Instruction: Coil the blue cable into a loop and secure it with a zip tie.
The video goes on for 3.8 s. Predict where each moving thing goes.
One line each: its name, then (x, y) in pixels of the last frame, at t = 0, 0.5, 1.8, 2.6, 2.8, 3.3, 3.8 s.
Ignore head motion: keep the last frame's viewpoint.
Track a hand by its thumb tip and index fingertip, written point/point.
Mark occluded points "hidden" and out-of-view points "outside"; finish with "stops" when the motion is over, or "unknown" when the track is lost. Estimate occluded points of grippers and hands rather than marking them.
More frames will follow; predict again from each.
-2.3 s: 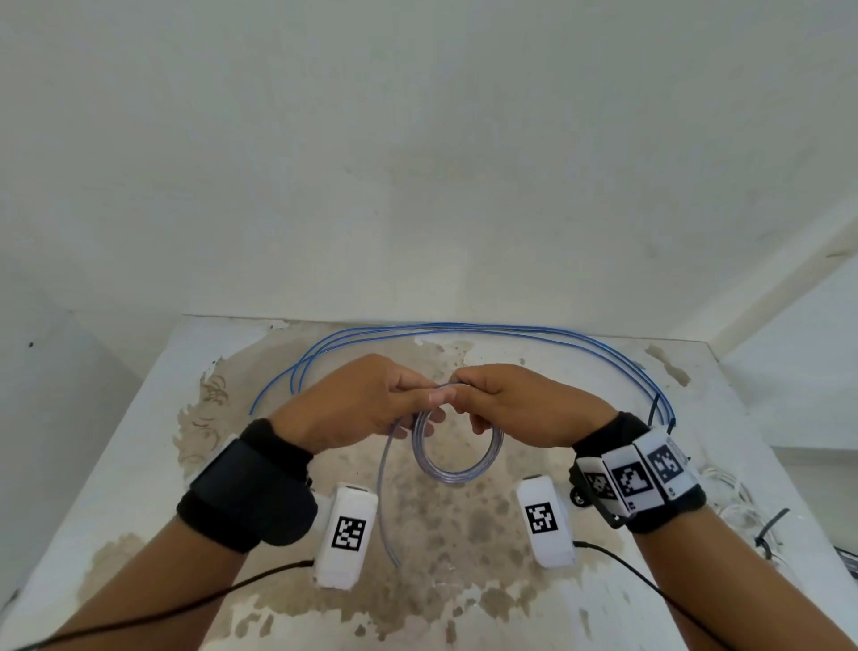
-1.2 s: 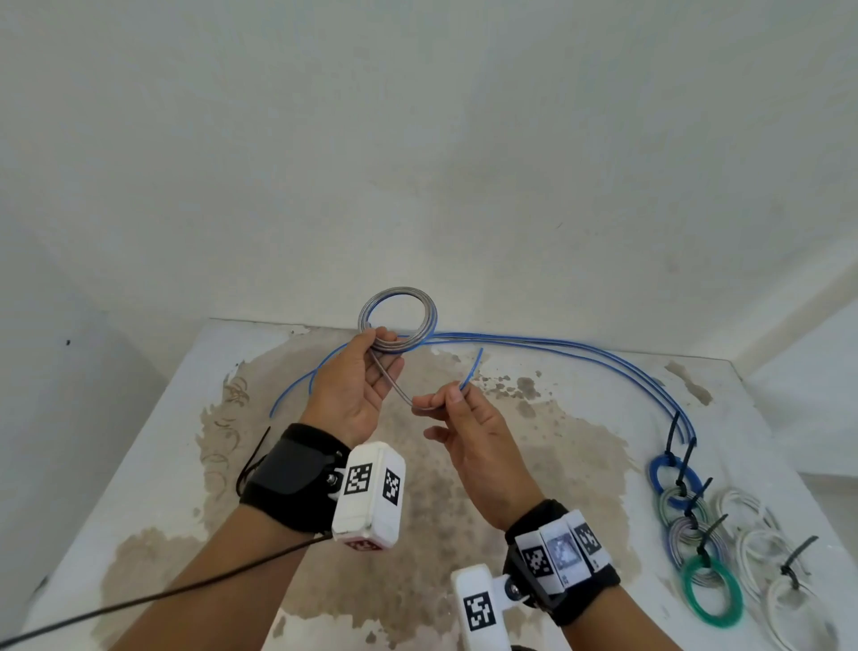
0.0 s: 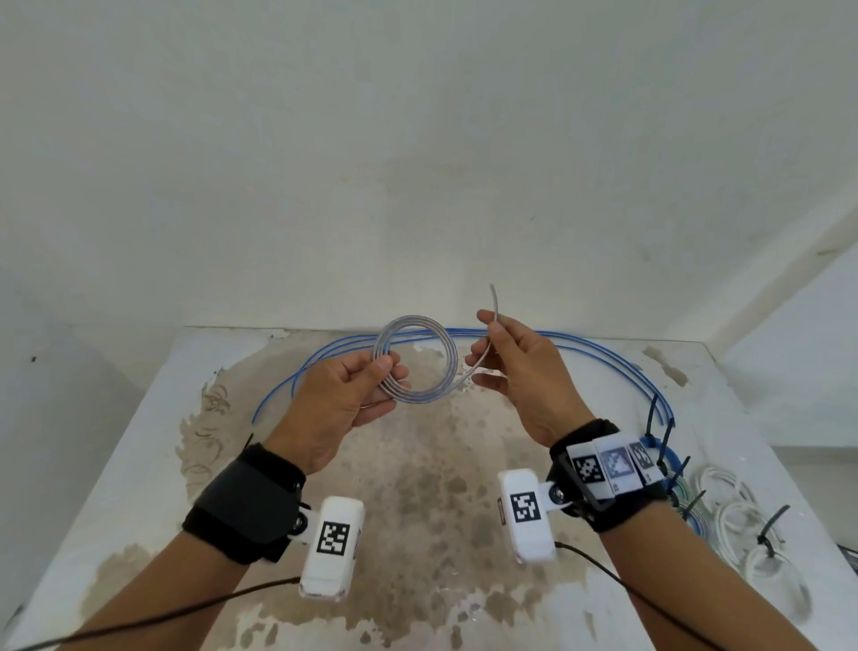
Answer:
coiled blue cable: (416, 360) (412, 371) (437, 407) (369, 329) (367, 326) (374, 324) (435, 391)
left hand: (387, 360)/(400, 359) (385, 363)/(395, 363) (411, 393)/(422, 395) (351, 332)/(360, 332) (349, 329)/(357, 329) (355, 332)/(366, 332) (412, 379)/(420, 379)
right hand: (490, 325)/(473, 314) (448, 354)/(442, 342) (443, 360)/(440, 376) (489, 353)/(478, 358) (492, 360)/(480, 365) (521, 354)/(504, 345) (482, 314)/(477, 312)

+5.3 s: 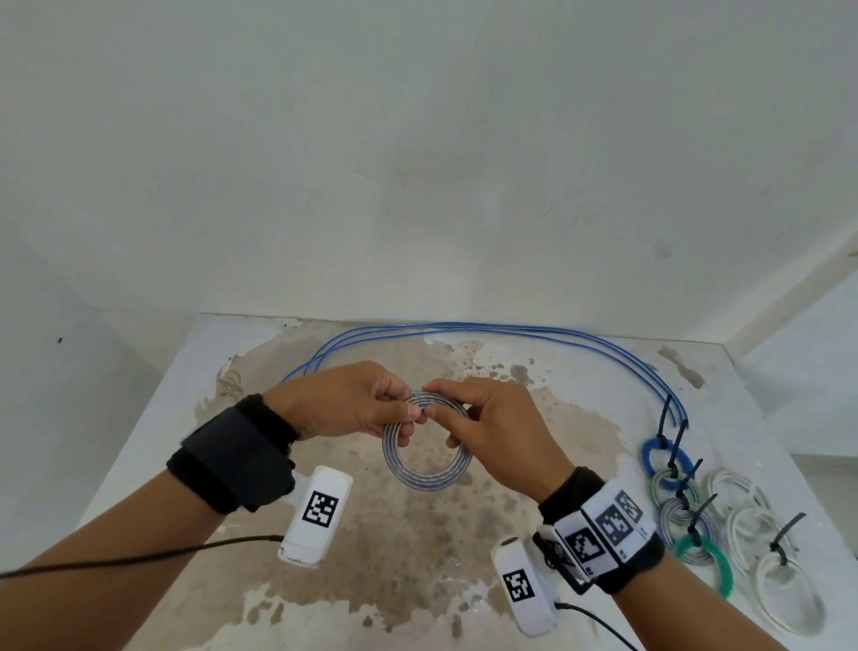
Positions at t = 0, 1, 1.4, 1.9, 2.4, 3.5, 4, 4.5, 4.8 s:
coiled blue cable: (428, 443) (517, 452) (522, 466) (474, 478) (254, 518) (259, 489) (425, 491) (488, 484) (497, 479)
black zip tie: hidden hidden hidden hidden hidden (285, 434) (441, 499) (498, 461) (503, 445)
left hand: (421, 411)/(422, 427) (492, 403)/(518, 428) (504, 408)/(506, 430) (449, 427)/(450, 444) (235, 479)/(238, 492) (251, 454)/(253, 463) (411, 446)/(407, 460) (471, 438)/(470, 447) (478, 434)/(478, 439)
right hand: (430, 407)/(422, 390) (525, 419)/(513, 407) (520, 432)/(510, 416) (465, 443)/(454, 431) (309, 456)/(306, 460) (325, 451)/(307, 447) (467, 483)/(454, 484) (525, 466)/(512, 459) (528, 459)/(517, 450)

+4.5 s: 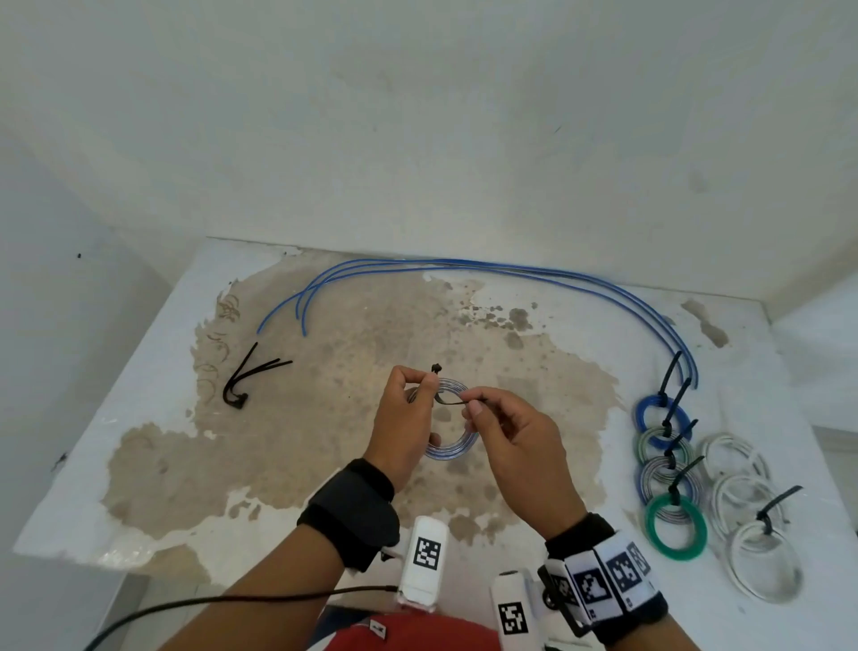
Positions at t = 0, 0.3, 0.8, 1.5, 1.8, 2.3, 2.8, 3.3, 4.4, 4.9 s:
coiled blue cable: (446, 420) (455, 416) (468, 405) (492, 416) (495, 415) (499, 414) (488, 414) (507, 434) stops
black zip tie: (446, 397) (449, 381) (464, 380) (488, 385) (490, 383) (495, 377) (491, 386) (507, 367) (513, 358) (519, 355)
left hand: (433, 373)/(433, 383) (441, 370)/(442, 376) (447, 362)/(453, 366) (474, 362)/(490, 374) (478, 360)/(492, 369) (485, 359)/(494, 369) (484, 366)/(495, 377) (496, 384)/(506, 398) stops
right hand: (475, 405)/(460, 397) (476, 398)/(462, 387) (484, 401)/(470, 391) (501, 374)/(497, 377) (498, 365)/(496, 376) (505, 352)/(503, 359) (499, 347)/(492, 358) (516, 318)/(505, 331) (512, 344)/(517, 360) (507, 355)/(517, 354)

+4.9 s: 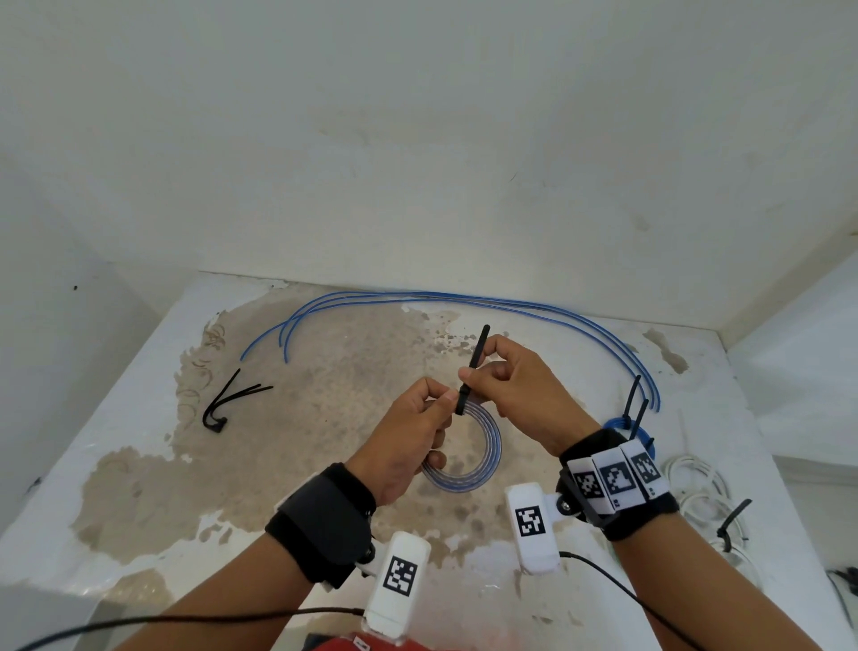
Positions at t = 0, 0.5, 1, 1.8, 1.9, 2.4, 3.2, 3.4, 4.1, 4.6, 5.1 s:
coiled blue cable: (461, 447) (457, 454) (458, 456) (454, 457) (453, 457) (448, 459) (431, 444) (436, 436) (426, 400) (515, 468) (567, 432)
black zip tie: (472, 369) (470, 378) (470, 373) (463, 376) (462, 376) (456, 376) (443, 376) (442, 375) (424, 359) (516, 423) (567, 390)
left hand: (454, 393)/(457, 407) (451, 383)/(456, 411) (466, 386)/(462, 414) (448, 388)/(451, 406) (449, 389)/(454, 405) (457, 394)/(442, 411) (437, 377)/(428, 398) (428, 374)/(443, 390) (400, 392)/(419, 395) (413, 463)/(410, 444) (440, 478)/(439, 426)
right hand: (461, 369)/(471, 369) (459, 373)/(467, 375) (460, 367)/(465, 374) (454, 367)/(460, 376) (453, 368)/(459, 376) (448, 368)/(454, 376) (459, 365)/(448, 386) (451, 416)/(443, 421) (457, 414)/(431, 401) (506, 475)/(502, 476) (556, 447)/(557, 443)

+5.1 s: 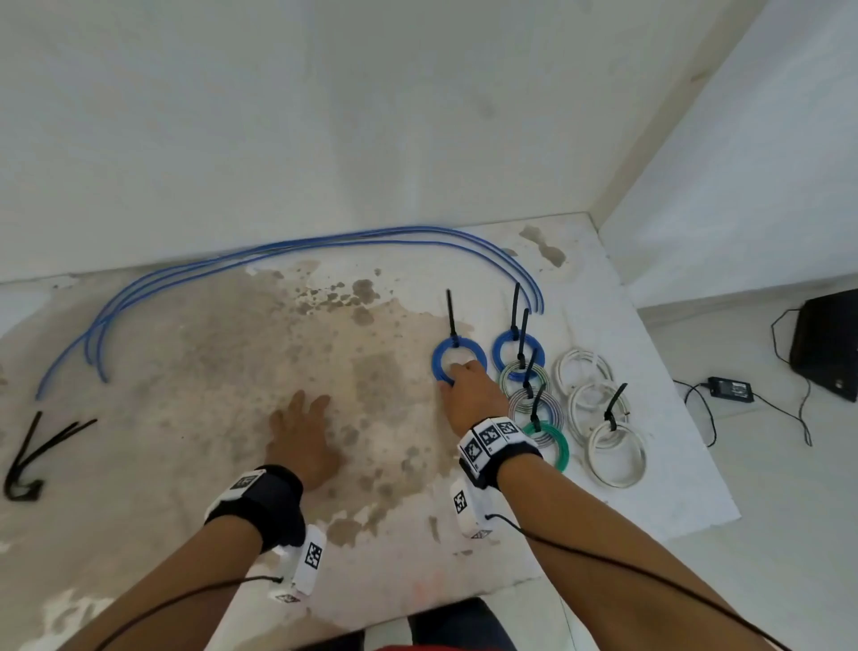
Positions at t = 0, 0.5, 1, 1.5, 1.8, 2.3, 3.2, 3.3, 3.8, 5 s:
long blue cable: hidden hidden hidden hidden (296, 230) (274, 229) (301, 225) (308, 224) (345, 220) (355, 240)
left hand: (338, 453)/(325, 397) (332, 455)/(320, 398) (333, 455)/(321, 396) (289, 398)/(282, 379) (151, 351)/(136, 335) (113, 325)/(109, 316) (210, 350)/(204, 330) (207, 358)/(213, 338) (194, 248)/(194, 237) (311, 289)/(325, 288)
right hand: (449, 383)/(452, 376) (461, 392)/(454, 380) (460, 392)/(454, 379) (359, 388)/(355, 390) (274, 378)/(277, 388) (202, 371)/(202, 379) (188, 308)/(185, 321) (197, 298)/(184, 303) (253, 310)/(236, 299) (390, 360)/(377, 374)

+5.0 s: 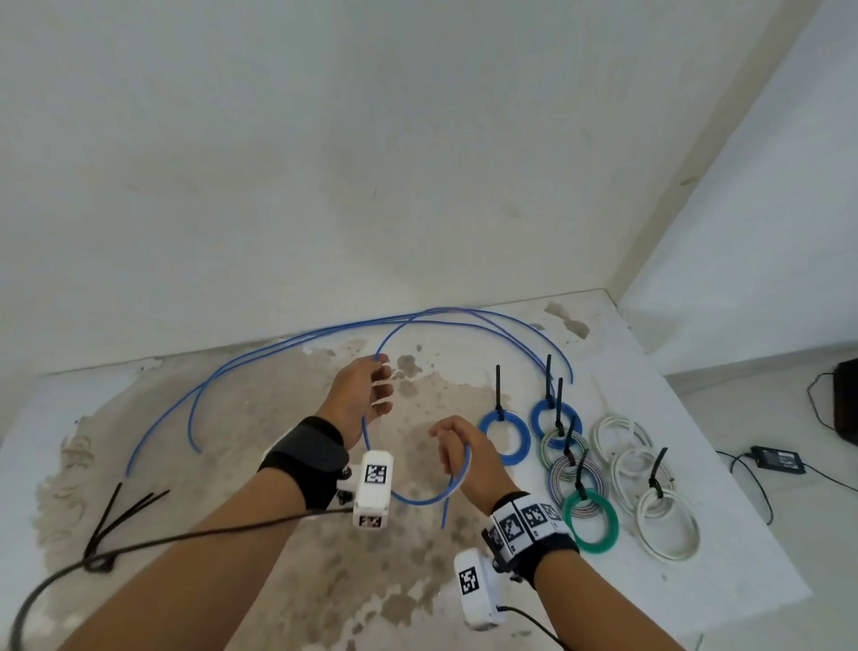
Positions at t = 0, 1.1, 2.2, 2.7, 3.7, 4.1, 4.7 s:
long blue cable: (409, 322) (359, 418) (360, 434) (335, 433) (281, 470) (278, 470) (257, 452)
left hand: (375, 365)/(387, 364) (318, 501)/(318, 475) (331, 404)/(346, 424) (295, 402)/(313, 431) (232, 441)/(254, 463) (208, 424)/(238, 444) (175, 422)/(208, 446)
right hand: (443, 427)/(431, 441) (385, 407)/(373, 403) (361, 392)/(345, 397) (324, 396)/(320, 400) (258, 453)/(261, 457) (264, 447)/(266, 452) (248, 448)/(250, 453)

